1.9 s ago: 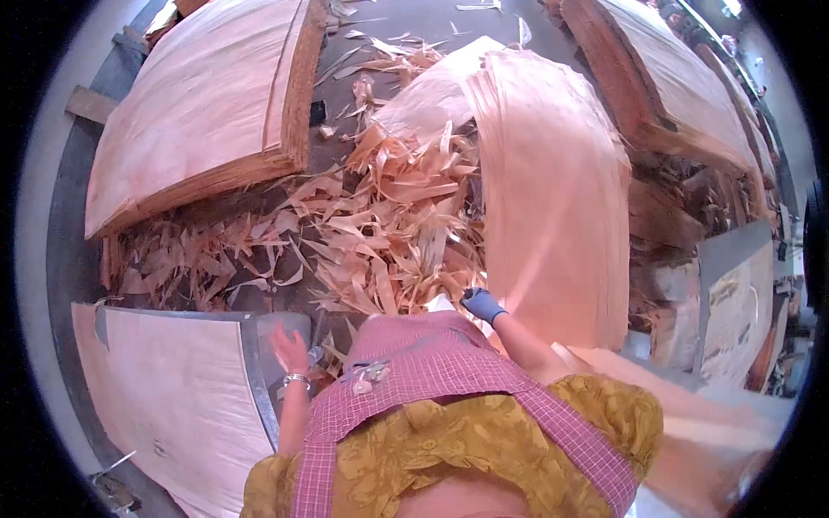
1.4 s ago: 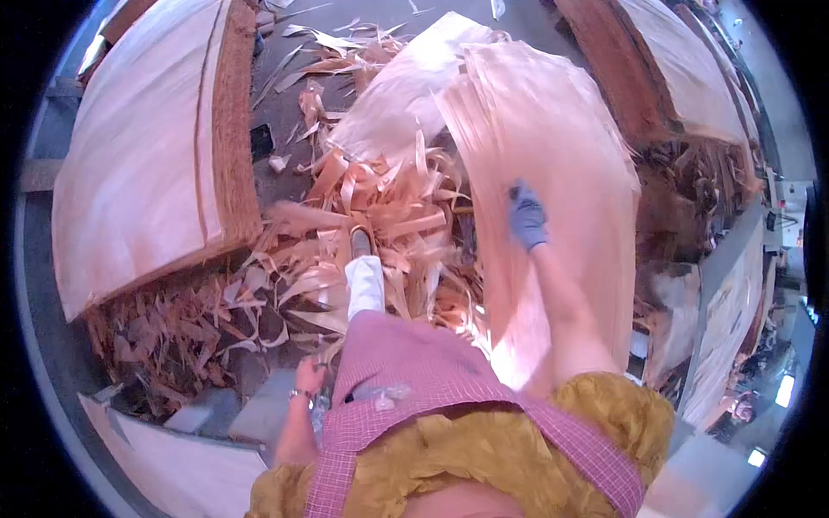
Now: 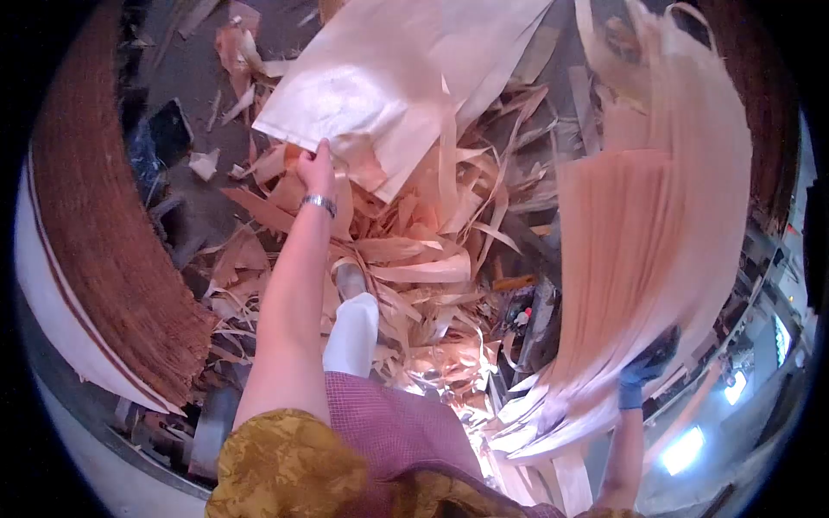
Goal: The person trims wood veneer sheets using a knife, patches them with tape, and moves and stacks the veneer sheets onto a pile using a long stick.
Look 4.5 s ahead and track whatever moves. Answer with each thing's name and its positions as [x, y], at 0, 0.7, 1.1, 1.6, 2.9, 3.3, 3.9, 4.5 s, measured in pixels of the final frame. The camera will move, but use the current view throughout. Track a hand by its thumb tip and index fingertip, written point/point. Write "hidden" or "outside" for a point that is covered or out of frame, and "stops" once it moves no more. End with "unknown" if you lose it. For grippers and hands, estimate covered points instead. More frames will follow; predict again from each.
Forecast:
wide pale veneer sheet: [414, 58] hidden outside outside [203, 480] [219, 456] [187, 470] [192, 455]
black utility knife: hidden [677, 345] [291, 468] [119, 476] [157, 473] [151, 476] [142, 468] [133, 461]
right hand: [657, 342]/[675, 330] [666, 349]/[679, 332] [254, 463]/[264, 452] [126, 482]/[113, 465] [158, 474]/[156, 472] [152, 477]/[151, 474] [83, 388]/[81, 385] [132, 461]/[133, 461]

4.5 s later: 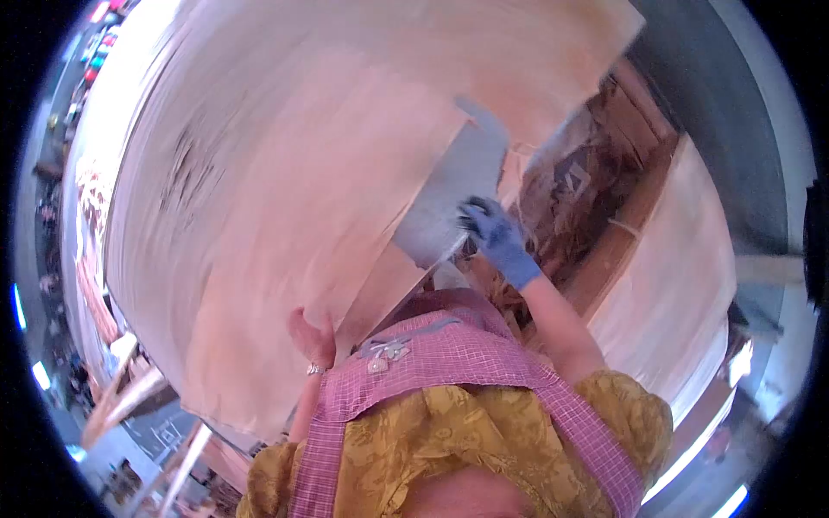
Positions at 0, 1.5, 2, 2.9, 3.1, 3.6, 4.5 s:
wide pale veneer sheet: [317, 246] [133, 162] [152, 147] [203, 128] [192, 137] [177, 164] [169, 191]
black utility knife: [471, 215] [167, 6] [254, 8] [308, 38] [308, 37] [217, 113] [217, 114]
left hand: [329, 315]/[296, 307] [97, 292]/[102, 285] [152, 236]/[157, 236] [174, 247]/[179, 247] [174, 246]/[180, 247] [176, 249]/[183, 249] [171, 183]/[159, 178]
right hand: [473, 227]/[472, 209] [163, 11]/[165, 5] [248, 9]/[250, 3] [311, 39]/[303, 36] [299, 44]/[289, 36] [210, 119]/[209, 98] [219, 126]/[210, 107]

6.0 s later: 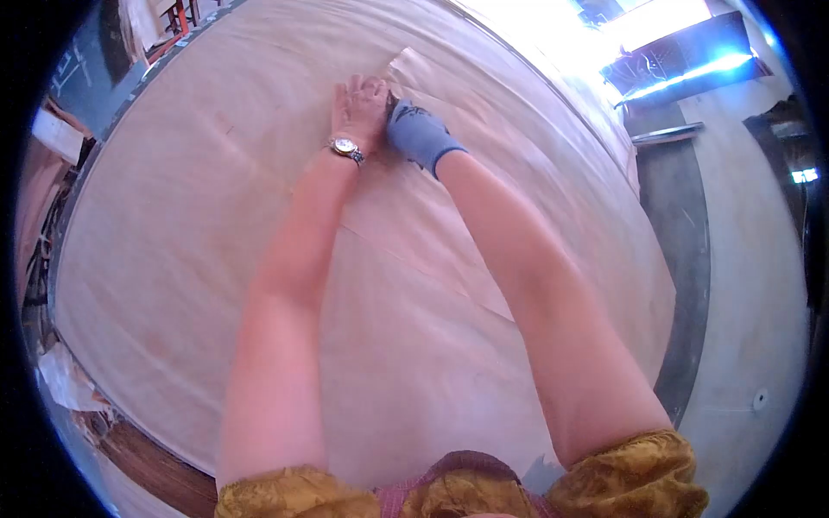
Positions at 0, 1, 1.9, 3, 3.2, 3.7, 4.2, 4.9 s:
wide pale veneer sheet: [434, 214] [434, 214] [629, 333] [510, 216] stops
black utility knife: [392, 106] [554, 331] [641, 349] [583, 231] [483, 114] [444, 97] [568, 189] [617, 295]
left hand: [375, 97]/[381, 83] [514, 274]/[520, 239] [581, 337]/[596, 305] [431, 129]/[410, 78] [428, 126]/[415, 56] [430, 131]/[442, 58] [431, 133]/[437, 64] [441, 123]/[425, 58]
right hand: [396, 119]/[402, 116] [559, 341]/[554, 333] [638, 354]/[635, 352] [584, 239]/[579, 233] [485, 126]/[481, 121] [439, 108]/[438, 99] [567, 200]/[563, 187] [617, 293]/[618, 293]

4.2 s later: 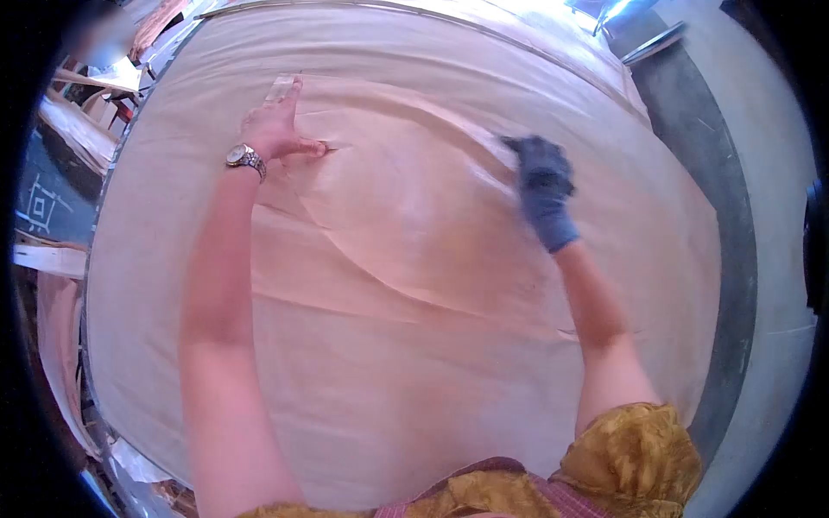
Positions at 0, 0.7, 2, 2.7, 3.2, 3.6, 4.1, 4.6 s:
black utility knife: [521, 145] [643, 248] [482, 133] [606, 190] [675, 277] [676, 322] [676, 248] [639, 375]
curled veneer offcut: hidden hidden hidden hidden hidden [658, 232] [633, 205] [663, 265]
left hand: [320, 153]/[300, 77] [324, 138]/[285, 78] [292, 145]/[282, 108] [488, 172]/[490, 123] [570, 221]/[577, 174] [577, 225]/[581, 177] [578, 223]/[584, 174] [634, 266]/[659, 239]
right hand: [524, 160]/[514, 145] [641, 246]/[644, 246] [465, 135]/[472, 133] [605, 193]/[603, 190] [673, 278]/[672, 276] [678, 323]/[679, 316] [673, 248]/[675, 243] [643, 368]/[647, 354]

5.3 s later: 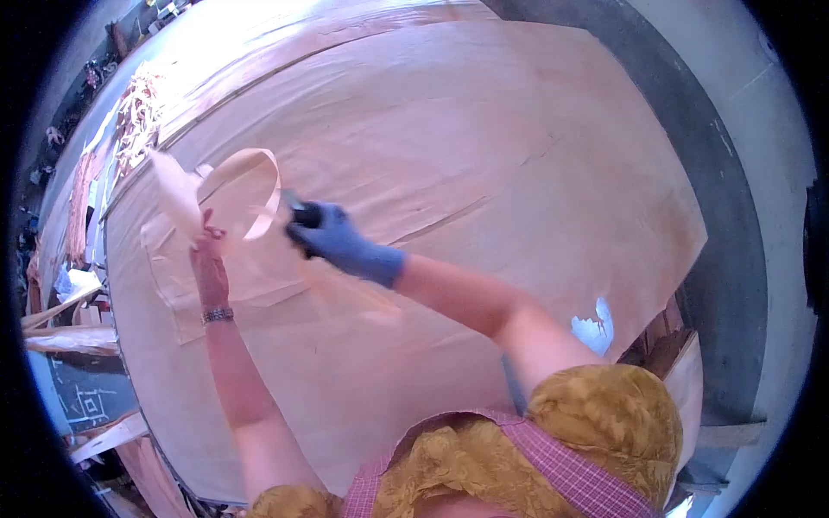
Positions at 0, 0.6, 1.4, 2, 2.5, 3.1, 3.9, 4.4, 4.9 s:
wide pale veneer sheet: [376, 188] [291, 223] [258, 252] [257, 246] [230, 252] stops
black utility knife: [303, 214] [389, 182] [406, 169] [398, 152] [374, 155] [355, 203] [371, 201] stops
curled veneer offcut: [227, 175] [188, 332] [204, 467] [267, 517] outside hidden hidden hidden hidden
left hand: [203, 229]/[207, 213] [177, 442]/[161, 447] [188, 341]/[170, 317] outside outside unknown
right hand: [292, 227]/[294, 230] [359, 199]/[356, 188] [351, 202]/[351, 190] [353, 197]/[354, 182] [325, 229]/[339, 209] [176, 473]/[167, 459] unknown

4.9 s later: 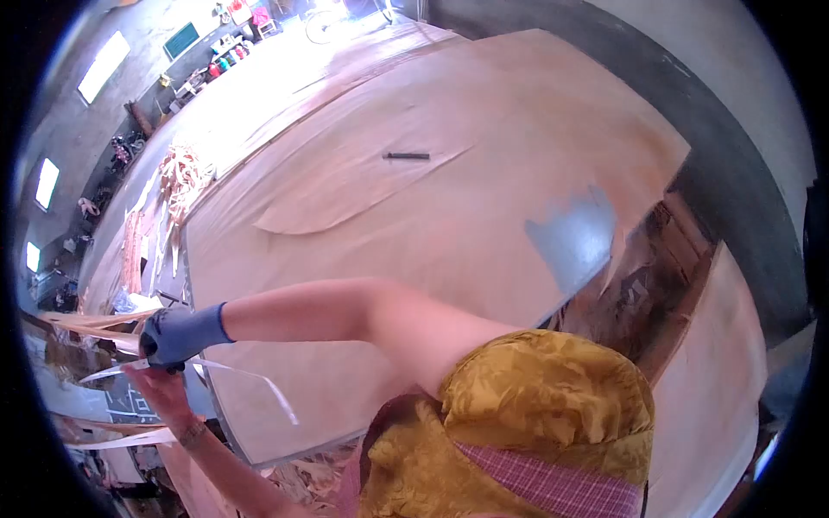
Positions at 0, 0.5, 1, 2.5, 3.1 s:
wide pale veneer sheet: [343, 188] [343, 188] [325, 199] [302, 194] [302, 194]
white tape strip: [220, 366] [321, 286] [323, 230] [311, 228] [315, 249]
left hand: [130, 369]/[141, 337] [204, 261]/[224, 251] [288, 215]/[273, 202] [257, 219]/[255, 214] [287, 233]/[277, 223]
right hand: [157, 361]/[161, 358] [233, 244]/[227, 224] [301, 193]/[300, 198] [272, 211]/[275, 212] [293, 231]/[294, 231]

